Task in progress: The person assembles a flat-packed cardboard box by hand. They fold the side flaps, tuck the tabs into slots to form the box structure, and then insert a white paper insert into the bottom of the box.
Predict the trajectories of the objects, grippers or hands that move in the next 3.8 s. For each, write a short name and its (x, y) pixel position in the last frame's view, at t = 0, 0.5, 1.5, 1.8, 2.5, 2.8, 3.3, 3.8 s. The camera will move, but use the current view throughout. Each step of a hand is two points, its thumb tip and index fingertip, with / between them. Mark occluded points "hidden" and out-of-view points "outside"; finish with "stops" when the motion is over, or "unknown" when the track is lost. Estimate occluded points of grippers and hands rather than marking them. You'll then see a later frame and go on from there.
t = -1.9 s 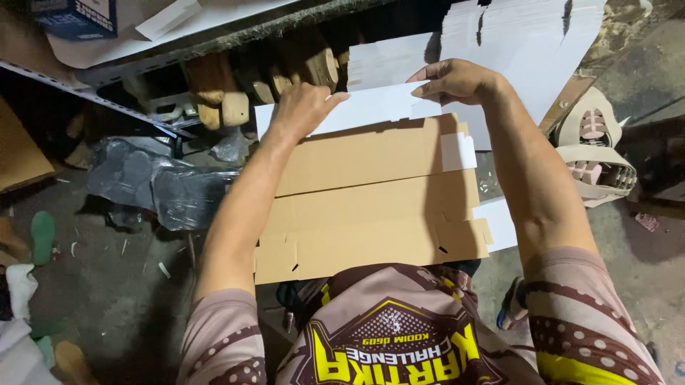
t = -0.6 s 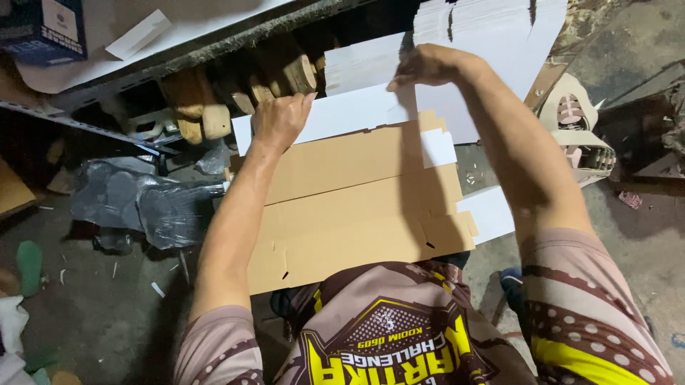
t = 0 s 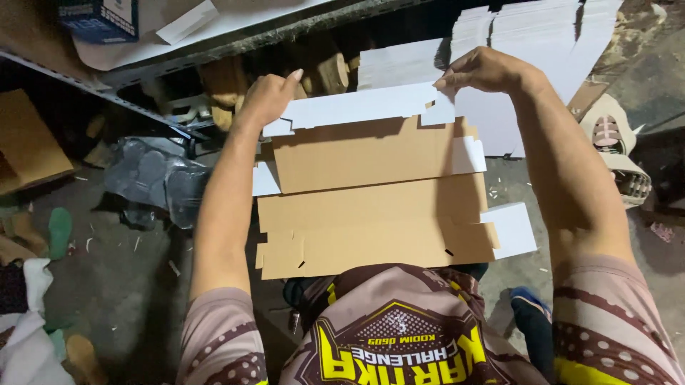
brown and white cardboard box blank: (371, 185) (372, 185) (372, 175) stops
left hand: (301, 71)/(275, 101) (305, 79)/(281, 104) (328, 76)/(334, 74) (331, 69)/(335, 67) (426, 67)/(438, 57) (429, 65)/(435, 68) (424, 65)/(436, 65) (425, 60)/(432, 63)
right hand: (442, 83)/(438, 87) (421, 83)/(430, 89) (459, 72)/(435, 49) (447, 71)/(450, 57) (451, 59)/(447, 56) (448, 62)/(444, 59) (449, 60)/(442, 58) (443, 72)/(444, 63)

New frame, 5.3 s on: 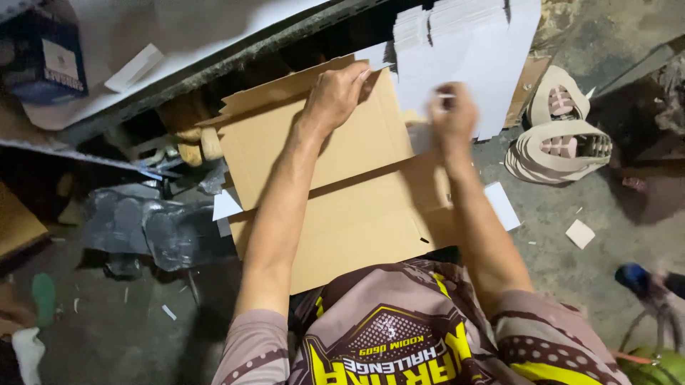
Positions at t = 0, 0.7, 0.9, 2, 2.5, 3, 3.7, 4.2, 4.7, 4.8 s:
left hand: (366, 72)/(362, 84) (304, 87)/(310, 71) (188, 113)/(173, 93) (200, 111)/(214, 115) (201, 113)/(215, 118) (205, 108)/(216, 109) (197, 105)/(213, 100) (180, 95)/(205, 94) (371, 59)/(365, 43) (367, 61)/(366, 53)
right hand: (435, 98)/(437, 91) (385, 62)/(384, 60) (390, 58)/(388, 56) (226, 128)/(220, 118) (222, 121)/(225, 121) (432, 88)/(433, 85) (392, 20)/(380, 35) (384, 60)/(380, 54) (386, 54)/(384, 49) (386, 55)/(383, 50)

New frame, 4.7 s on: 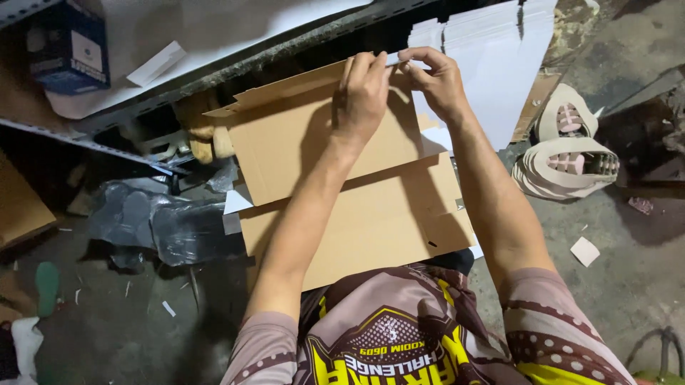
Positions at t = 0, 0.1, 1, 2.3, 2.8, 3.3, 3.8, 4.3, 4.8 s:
left hand: (389, 68)/(383, 52) (384, 69)/(384, 62) (395, 71)/(388, 75) (240, 132)/(235, 126) (227, 126)/(208, 108) (217, 131)/(216, 108) (218, 118)/(223, 112) (220, 123)/(225, 114) (225, 128)/(226, 137)
right hand: (403, 63)/(401, 59) (402, 64)/(399, 59) (404, 70)/(398, 65) (349, 65)/(357, 24) (255, 98)/(261, 99) (235, 111)/(226, 97) (224, 114)/(239, 126) (213, 123)/(225, 102) (210, 119)/(223, 111)

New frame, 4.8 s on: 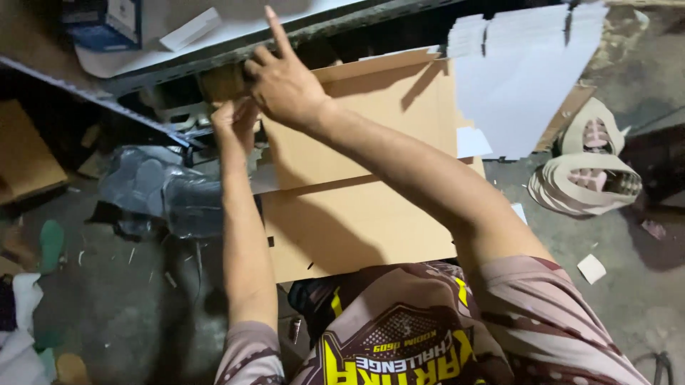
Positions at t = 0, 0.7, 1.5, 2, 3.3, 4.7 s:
left hand: (256, 102)/(255, 110) (250, 97)/(257, 84) (334, 68)/(335, 55) (318, 66)/(338, 61) (349, 92)/(344, 71) (311, 70)/(319, 81)
right hand: (246, 89)/(259, 83) (331, 59)/(315, 38) (406, 48)/(402, 45) (405, 42)/(411, 43) (388, 78)/(385, 72) (338, 55)/(357, 68)

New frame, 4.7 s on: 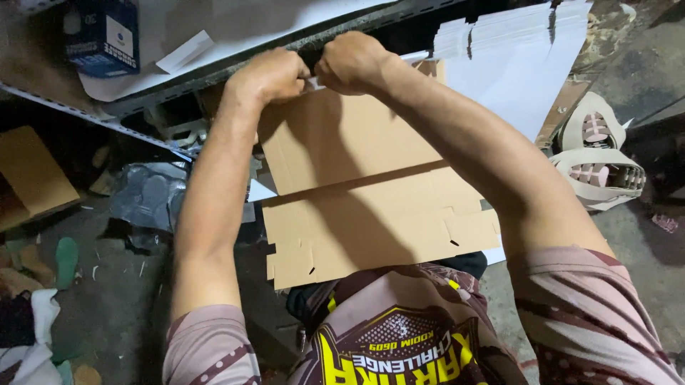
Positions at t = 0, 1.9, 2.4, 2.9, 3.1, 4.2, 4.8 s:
brown and white cardboard box blank: (368, 180) (364, 167) (355, 136) stops
left hand: (297, 85)/(306, 94) (253, 91)/(203, 30) (274, 129)/(266, 138) (266, 125)/(260, 132) (269, 123)/(262, 131) stops
right hand: (323, 69)/(343, 79) (358, 44)/(371, 49) unknown

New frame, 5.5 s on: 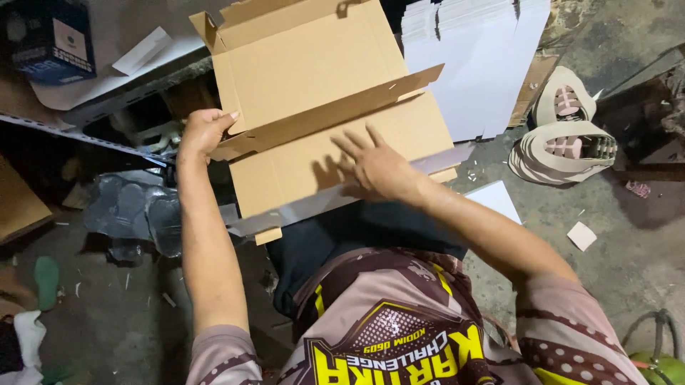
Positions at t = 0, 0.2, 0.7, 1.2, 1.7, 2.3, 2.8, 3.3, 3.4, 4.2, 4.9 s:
brown and white cardboard box blank: (330, 120) (331, 123) (347, 122) (347, 128) (338, 129) (335, 131) (333, 130) (339, 130) (335, 128) (330, 147) (320, 145)
left hand: (240, 117)/(234, 127) (243, 114)/(221, 98) (291, 112)/(292, 101) (358, 135)/(340, 97) (357, 146)/(344, 97) (356, 158)/(344, 105) (356, 155)/(342, 102) (386, 100)/(401, 99) (389, 100)/(399, 98) (389, 112)/(395, 122) (397, 130)/(396, 130)
right hand: (349, 183)/(338, 165) (355, 197)/(355, 193) (350, 196)/(355, 191) (402, 120)/(403, 107) (409, 101)/(414, 105) (394, 123)/(398, 124) (394, 120)/(396, 123) (403, 121)/(403, 117) (416, 119)/(423, 101) (458, 190)/(447, 202) (428, 182)/(435, 198)

